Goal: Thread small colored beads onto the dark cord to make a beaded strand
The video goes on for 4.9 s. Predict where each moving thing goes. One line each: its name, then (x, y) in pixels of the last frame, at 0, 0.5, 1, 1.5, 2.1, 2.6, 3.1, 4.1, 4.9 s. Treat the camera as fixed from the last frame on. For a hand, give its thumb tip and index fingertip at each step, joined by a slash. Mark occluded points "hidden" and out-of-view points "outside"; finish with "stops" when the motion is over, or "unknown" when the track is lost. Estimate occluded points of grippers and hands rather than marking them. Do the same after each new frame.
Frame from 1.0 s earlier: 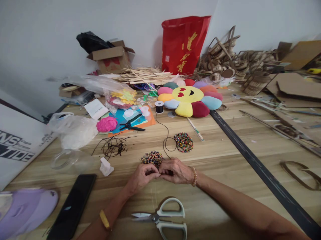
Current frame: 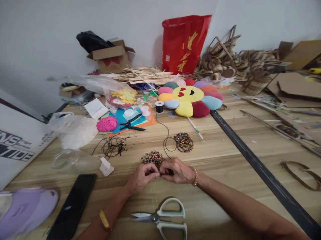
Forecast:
left hand: (159, 175)/(157, 177) (159, 175)/(157, 176) (159, 174)/(157, 176) (159, 173)/(156, 174) (149, 162)/(149, 164) (144, 158)/(143, 161) (140, 157)/(142, 158) (140, 157)/(142, 158) (142, 163)/(141, 164)
right hand: (161, 177)/(163, 176) (162, 174)/(162, 177) (161, 174)/(161, 173) (162, 172)/(162, 173) (164, 160)/(166, 162) (164, 160)/(166, 162) (164, 160)/(166, 163) (163, 161)/(165, 163) (163, 163)/(164, 163)

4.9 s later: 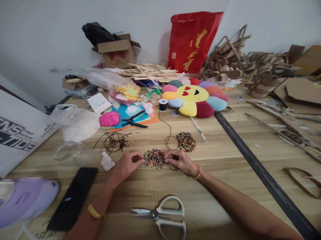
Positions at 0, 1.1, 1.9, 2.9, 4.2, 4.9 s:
left hand: (144, 160)/(143, 161) (149, 164)/(149, 168) (153, 166)/(154, 168) (127, 147)/(129, 146) (132, 148)/(134, 149) (158, 167)/(158, 166)

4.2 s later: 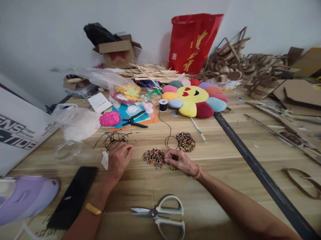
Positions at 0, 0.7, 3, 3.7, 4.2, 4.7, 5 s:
left hand: (133, 148)/(134, 149) (158, 166)/(158, 166) (160, 169)/(158, 175) (161, 171)/(159, 177) stops
right hand: (164, 160)/(167, 162) (163, 165)/(164, 167) (172, 184)/(166, 171) (174, 165)/(172, 165) (161, 175)/(162, 175) (164, 173)/(162, 174) (164, 174)/(161, 175)

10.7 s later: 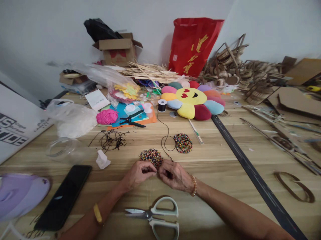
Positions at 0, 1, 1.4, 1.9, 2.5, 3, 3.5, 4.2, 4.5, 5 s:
left hand: (155, 174)/(156, 174) (155, 174)/(156, 174) (155, 174)/(156, 174) (155, 175)/(156, 175) (156, 175)/(156, 174) (156, 175)/(155, 173) (156, 175)/(154, 173) (156, 175)/(154, 172) (156, 174)/(154, 172) (153, 168)/(152, 169)

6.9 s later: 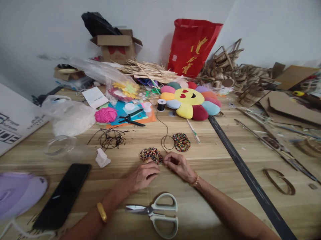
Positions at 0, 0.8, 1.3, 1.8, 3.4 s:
left hand: (158, 174)/(161, 176) (154, 168)/(155, 171) (153, 168)/(152, 172) (152, 169)/(152, 172) (153, 167)/(153, 169)
right hand: (164, 163)/(165, 163) (165, 163)/(164, 166) (163, 167)/(162, 170) (164, 165)/(164, 168) (165, 160)/(166, 163)

